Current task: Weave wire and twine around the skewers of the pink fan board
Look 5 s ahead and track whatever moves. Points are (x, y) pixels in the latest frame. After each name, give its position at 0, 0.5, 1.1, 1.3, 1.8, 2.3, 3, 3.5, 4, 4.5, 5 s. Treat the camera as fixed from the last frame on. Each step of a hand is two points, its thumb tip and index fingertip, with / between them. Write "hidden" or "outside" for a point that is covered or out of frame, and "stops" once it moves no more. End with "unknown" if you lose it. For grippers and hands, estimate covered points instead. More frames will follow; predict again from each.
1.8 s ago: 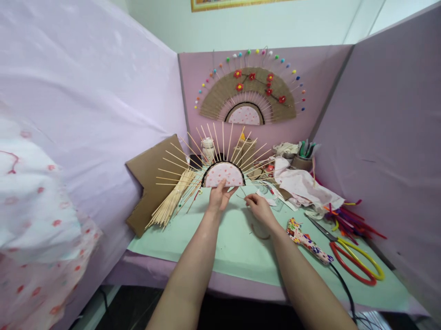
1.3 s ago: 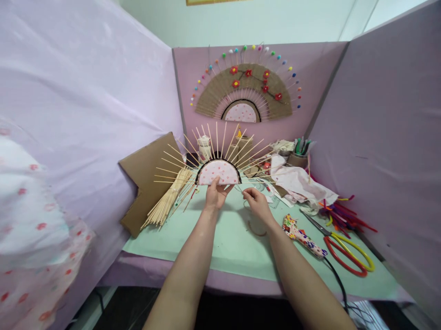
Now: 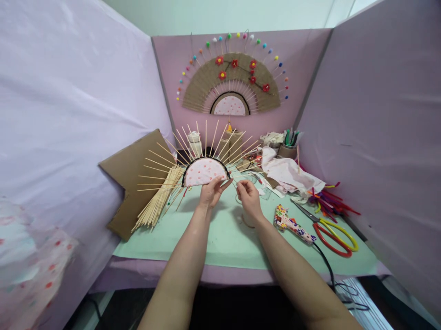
pink fan board with skewers: (205, 171) (207, 170) (205, 169) (206, 174) (206, 179) (199, 179) (199, 168) (194, 164) (203, 168) (208, 171) (208, 173)
strand of jute twine: (235, 183) (242, 186) (247, 182) (243, 189) (242, 198) (241, 183) (265, 177) (274, 182) (241, 183) (236, 190) (236, 190)
left hand: (222, 177)/(221, 174) (225, 176)/(221, 173) (222, 182)/(221, 178) (222, 189)/(222, 185) (225, 195)/(223, 187) (220, 189)/(216, 184) (218, 180)/(215, 177) (209, 180)/(207, 173) (222, 177)/(218, 173) (226, 182)/(225, 179) (225, 183)/(223, 181)
right hand: (239, 182)/(238, 186) (250, 178)/(250, 181) (250, 175)/(253, 177) (240, 180)/(242, 182) (235, 191)/(236, 193) (243, 177)/(246, 180) (297, 170)/(296, 171) (318, 169)/(315, 171) (246, 185)/(244, 188) (239, 190)/(237, 193) (239, 191)/(237, 194)

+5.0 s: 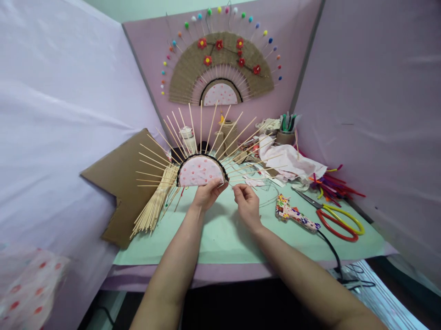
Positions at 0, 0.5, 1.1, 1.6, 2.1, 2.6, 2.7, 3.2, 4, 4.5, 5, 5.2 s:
pink fan board with skewers: (201, 171) (205, 171) (206, 173) (204, 174) (204, 172) (207, 174) (207, 173) (206, 175) (195, 172) (204, 179) (201, 182) (202, 183)
strand of jute twine: (232, 186) (234, 186) (236, 186) (233, 184) (231, 185) (230, 183) (230, 183) (228, 183) (250, 159) (237, 165) (225, 181) (224, 180)
left hand: (220, 179)/(219, 178) (224, 181)/(222, 178) (231, 183)/(228, 180) (229, 182)/(227, 180) (229, 183)/(227, 180) (232, 187)/(229, 180) (232, 188)/(229, 180) (234, 188)/(229, 181) (225, 184)/(219, 182) (229, 187)/(225, 188) (230, 185)/(225, 182) (230, 185)/(225, 182)
right hand: (235, 186)/(234, 189) (237, 186)/(236, 190) (238, 185)/(238, 190) (241, 184)/(239, 186) (239, 180)/(239, 182) (235, 180)/(236, 183) (235, 180)/(236, 182) (234, 181)/(233, 183) (270, 143)/(274, 143) (241, 153)/(236, 146) (230, 177)/(230, 180) (231, 178)/(229, 177)

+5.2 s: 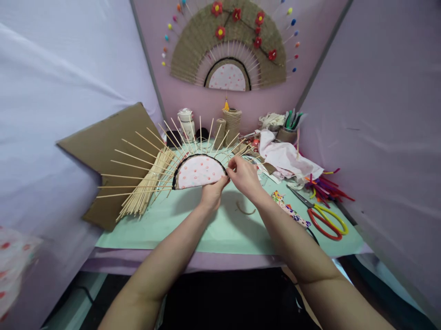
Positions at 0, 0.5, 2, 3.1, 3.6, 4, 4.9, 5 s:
pink fan board with skewers: (200, 171) (199, 171) (199, 163) (211, 173) (196, 193) stops
strand of jute twine: (228, 170) (230, 176) (227, 188) stops
floral hot glue gun: (289, 208) (289, 208) (283, 204) (262, 211) (244, 227) (236, 227) stops
left hand: (230, 176)/(225, 172) (224, 173)/(222, 174) (222, 176)/(218, 168) (215, 179)/(220, 184) (201, 209)/(205, 208) (202, 206)/(206, 210) (202, 214)/(208, 210) (202, 214)/(208, 209)
right hand: (230, 169)/(228, 168) (232, 176)/(232, 173) (276, 201)/(275, 197) (257, 220)/(251, 229) (242, 236)/(242, 248) (234, 235)/(234, 246) stops

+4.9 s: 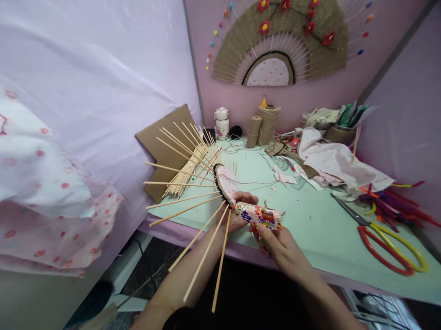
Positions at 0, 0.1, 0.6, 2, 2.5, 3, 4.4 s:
floral hot glue gun: (259, 216) (259, 216) (260, 218) (329, 213) stops
left hand: (229, 200)/(235, 199) (229, 200)/(235, 199) (230, 200)/(235, 199) (237, 188)/(241, 191) unknown
right hand: (257, 223)/(258, 237) (257, 223)/(258, 238) (257, 226)/(259, 239) (245, 206)/(243, 205) (247, 201)/(245, 201) (255, 207)/(252, 205) (254, 206)/(253, 202)

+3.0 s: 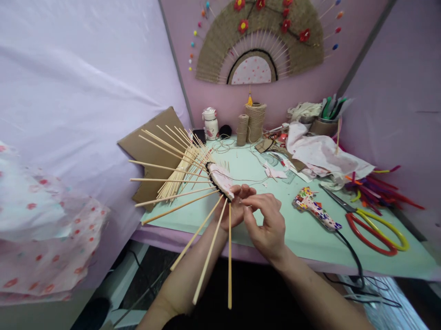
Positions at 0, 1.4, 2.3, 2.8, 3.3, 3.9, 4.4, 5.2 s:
pink fan board with skewers: (220, 181) hidden hidden hidden (226, 181) (235, 158) (231, 163) (231, 175)
right hand: (245, 207)/(242, 205) (244, 206)/(242, 202) (243, 209)/(241, 203) (246, 209)/(245, 203) (251, 212)/(254, 205) (276, 196)/(288, 172) (360, 152)/(361, 137) (256, 184)/(258, 187)

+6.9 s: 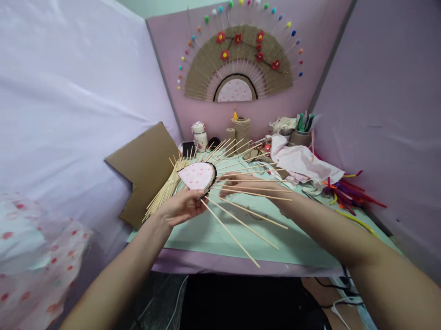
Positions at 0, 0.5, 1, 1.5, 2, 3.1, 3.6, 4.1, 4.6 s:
pink fan board with skewers: (198, 175) (191, 184) (193, 177) (197, 174) (209, 161) (221, 171) (229, 145) (224, 145) (226, 143)
strand of jute twine: (227, 188) (254, 174) (263, 179) (266, 177) (256, 177) (247, 199) (244, 184) (243, 180) (237, 171)
left hand: (205, 193)/(203, 187) (197, 200)/(195, 192) (199, 194)/(197, 186) (204, 188)/(202, 182) (219, 169)/(217, 169) (240, 183)/(239, 189) (231, 153)/(235, 141) (224, 146)/(226, 125) (226, 152)/(229, 135)
right hand: (226, 192)/(216, 184) (277, 157)/(278, 152) (288, 171)/(287, 168) (308, 161)/(308, 157) (277, 174)/(275, 168) (257, 168)/(253, 170) (260, 144)/(257, 140) (251, 169)/(255, 170) (247, 158)/(247, 163)

